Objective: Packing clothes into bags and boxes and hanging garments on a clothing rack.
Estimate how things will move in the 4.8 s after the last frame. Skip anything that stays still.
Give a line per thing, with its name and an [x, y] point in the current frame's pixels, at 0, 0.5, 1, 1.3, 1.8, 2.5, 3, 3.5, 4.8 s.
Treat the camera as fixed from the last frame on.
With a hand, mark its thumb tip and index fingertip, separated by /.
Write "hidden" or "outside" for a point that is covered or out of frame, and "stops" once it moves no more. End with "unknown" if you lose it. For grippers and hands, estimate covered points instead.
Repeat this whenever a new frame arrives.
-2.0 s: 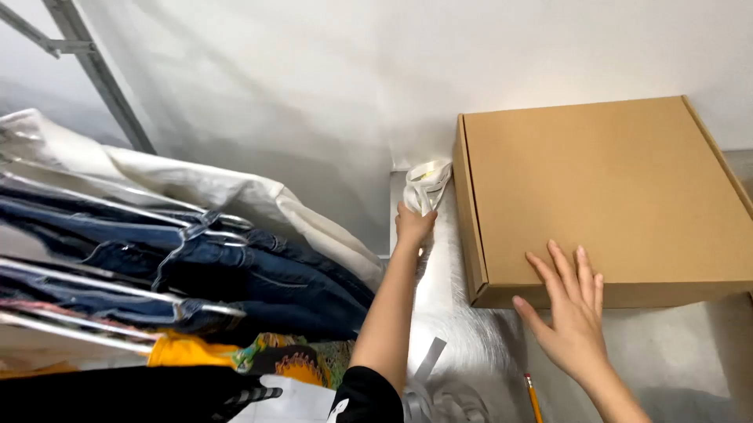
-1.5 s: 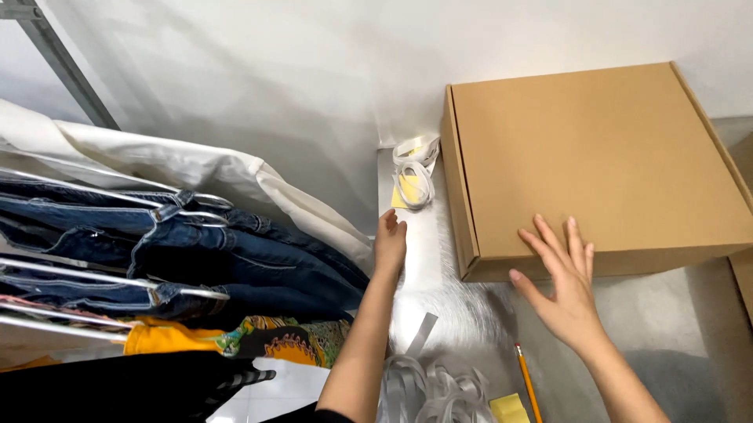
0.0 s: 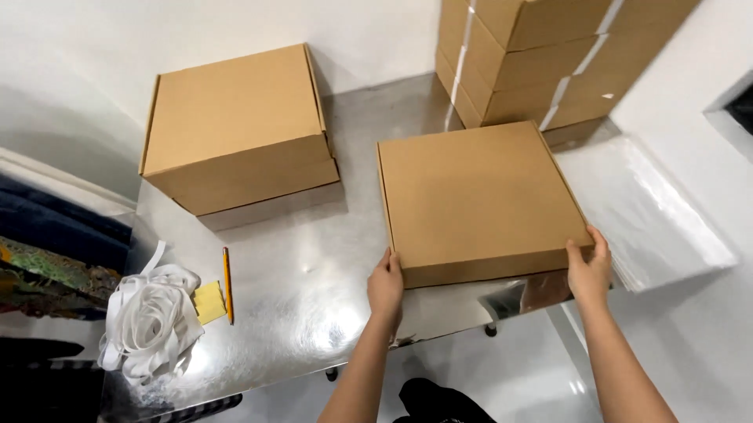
cardboard mailer box with hinged lid: [480, 202] [476, 238] [480, 246] [481, 235] [479, 175] [469, 172] [459, 190] stops
clear plastic zip bag: hidden hidden hidden [464, 241] [464, 241] [463, 246] [456, 260] [465, 256] [458, 363]
pink lace-trimmed top: hidden hidden hidden [464, 241] [464, 241] [464, 241] [456, 258] [462, 244] [459, 260]
left hand: [393, 253]/[388, 251] [376, 300]/[371, 294] [328, 301]/[347, 298] [383, 271]/[394, 265] [404, 229]/[393, 221] [421, 269]/[395, 227] [404, 290]/[392, 242] [401, 246]/[382, 211] [382, 404]/[349, 365]
right hand: [570, 240]/[588, 226] [575, 304]/[563, 304] [569, 292]/[573, 298] [608, 205]/[612, 201] [602, 37]/[578, 29] [562, 128]/[567, 104] [524, 270]/[521, 260] [538, 244]/[525, 213] outside/[585, 406]

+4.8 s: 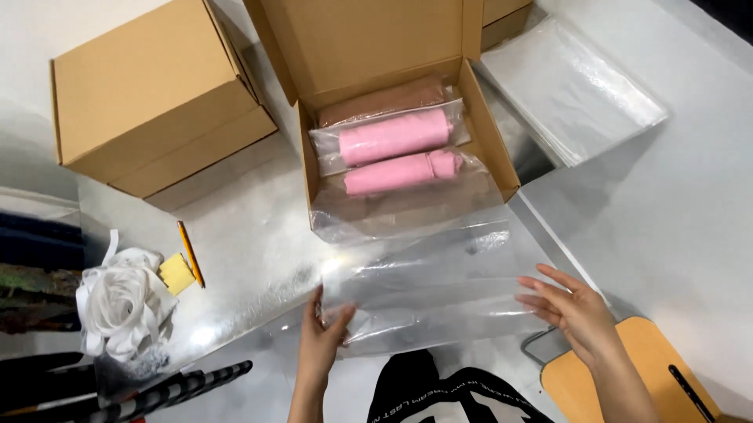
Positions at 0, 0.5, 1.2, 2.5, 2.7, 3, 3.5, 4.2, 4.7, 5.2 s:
clear plastic zip bag: [418, 258] [458, 269] [466, 275] [454, 272] [452, 264] [454, 267] [472, 275] [494, 224] [439, 204] [427, 131]
pink lace-trimmed top: [402, 173] [402, 173] [402, 173] [402, 173] [402, 173] [402, 173] [402, 173] [402, 173] [399, 181] [358, 99]
left hand: [351, 307]/[319, 286] [393, 372]/[405, 390] [448, 390]/outside [372, 395]/[387, 413] [442, 385]/[417, 381] [473, 370]/[465, 357] [403, 382]/[420, 382] [386, 303]/[430, 232] [278, 168]/[293, 145] [281, 107]/[270, 129]
right hand: [538, 283]/[536, 267] [580, 307]/[576, 298] [451, 395]/outside [588, 319]/[593, 346] [602, 331]/[609, 360] [605, 334]/[620, 367] [636, 313]/[627, 356] [383, 224]/[380, 212] [398, 193]/[381, 187] [358, 121]/[346, 100]

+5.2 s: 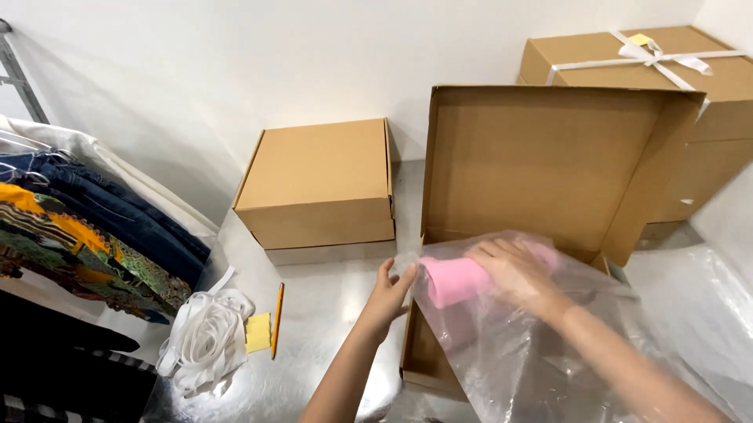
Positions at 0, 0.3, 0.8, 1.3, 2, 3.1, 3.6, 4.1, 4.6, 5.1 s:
clear plastic zip bag: [541, 329] [521, 299] [465, 333] [462, 339] [453, 343] stops
pink lace-trimmed top: [482, 273] [463, 259] [582, 338] [681, 360] [498, 417] outside outside outside outside outside
left hand: [416, 260]/[392, 261] [394, 253]/[386, 224] [349, 282]/[349, 268] [343, 299]/[340, 285] [367, 380]/[374, 362] outside outside outside outside outside
right hand: [475, 292]/[471, 267] [453, 274]/[457, 254] [586, 370]/[560, 307] [748, 340]/[684, 327] [545, 365]/[490, 350] outside outside outside outside outside

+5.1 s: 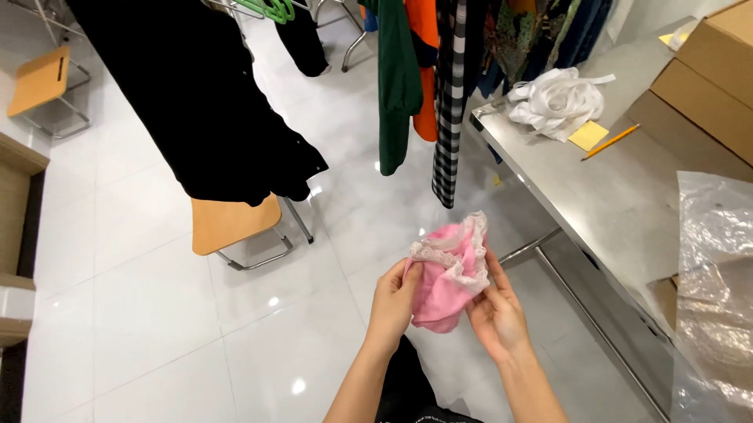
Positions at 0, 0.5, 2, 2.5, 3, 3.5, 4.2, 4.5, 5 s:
pink lace-trimmed top: [447, 273] [411, 208] [377, 33] [392, 46] [419, 81] [427, 97] [391, 106] [393, 100] [384, 129]
green plastic hanger: hidden outside outside outside [487, 36] [469, 61] [502, 48] [495, 54] [426, 119]
left hand: [417, 264]/[421, 283] [408, 188]/[421, 185] outside [391, 16]/[397, 20] [444, 39]/[446, 43] [440, 69]/[440, 72] [411, 68]/[413, 74] [410, 69]/[410, 70] [377, 54]/[378, 56]
right hand: [479, 282]/[485, 249] [417, 208]/[426, 177] outside outside [499, 118]/[487, 111] [540, 65]/[515, 64] [527, 76]/[530, 100] [512, 68]/[513, 86] [454, 115]/[457, 127]

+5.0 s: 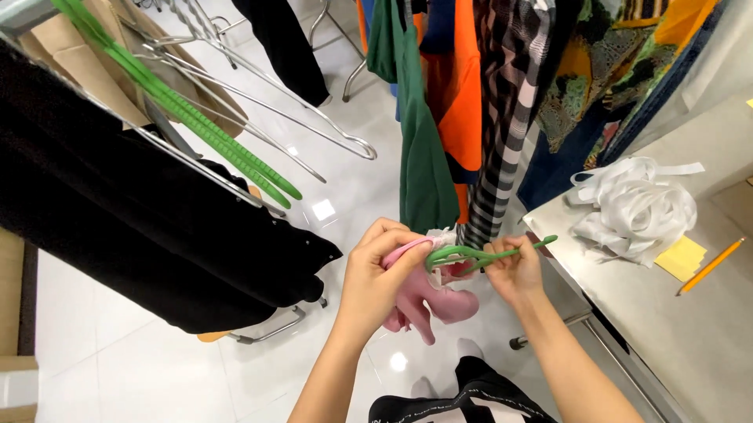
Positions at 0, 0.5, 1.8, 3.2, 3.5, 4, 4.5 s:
pink lace-trimmed top: [429, 294] [421, 302] [446, 282] [480, 282] [478, 289] [454, 285] [456, 272]
green plastic hanger: [476, 254] [475, 246] [488, 229] [442, 243] [455, 243] [441, 228] [420, 212]
left hand: [429, 247]/[430, 245] [318, 245]/[335, 261] [345, 252]/[346, 252] [371, 254]/[378, 248] [381, 253]/[381, 244] [358, 240]/[361, 237] [354, 228]/[355, 224]
right hand: [508, 237]/[514, 253] [529, 211]/[546, 227] [551, 181]/[576, 205] [423, 226]/[427, 225] [449, 224]/[447, 217] [557, 229]/[552, 235] [570, 220]/[569, 229]

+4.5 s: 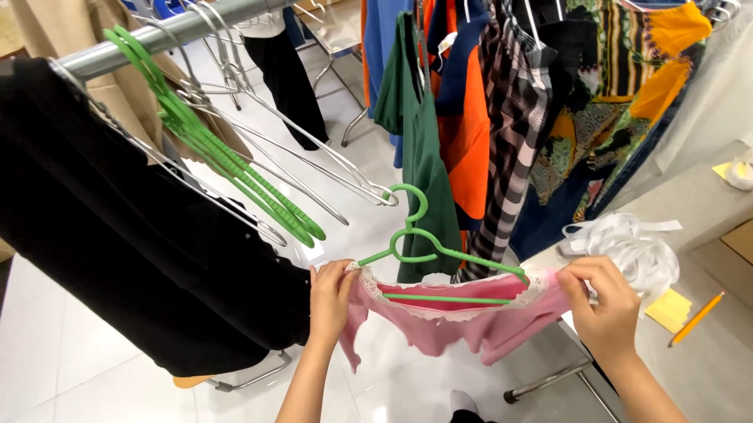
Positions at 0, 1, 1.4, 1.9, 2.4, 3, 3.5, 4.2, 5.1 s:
pink lace-trimmed top: [453, 320] [415, 211] [384, 158] [402, 184] [404, 220] stops
green plastic hanger: [424, 258] [385, 81] [363, 47] [379, 59] [384, 30] hidden hidden hidden hidden
left hand: [355, 271]/[356, 268] [372, 200]/[373, 187] [357, 212]/[365, 202] [357, 234]/[365, 226] [499, 327]/[510, 323] outside outside outside outside
right hand: [565, 272]/[564, 281] [423, 167]/[410, 144] [384, 133]/[371, 117] [402, 150]/[403, 104] [578, 299]/[564, 263] outside outside outside outside

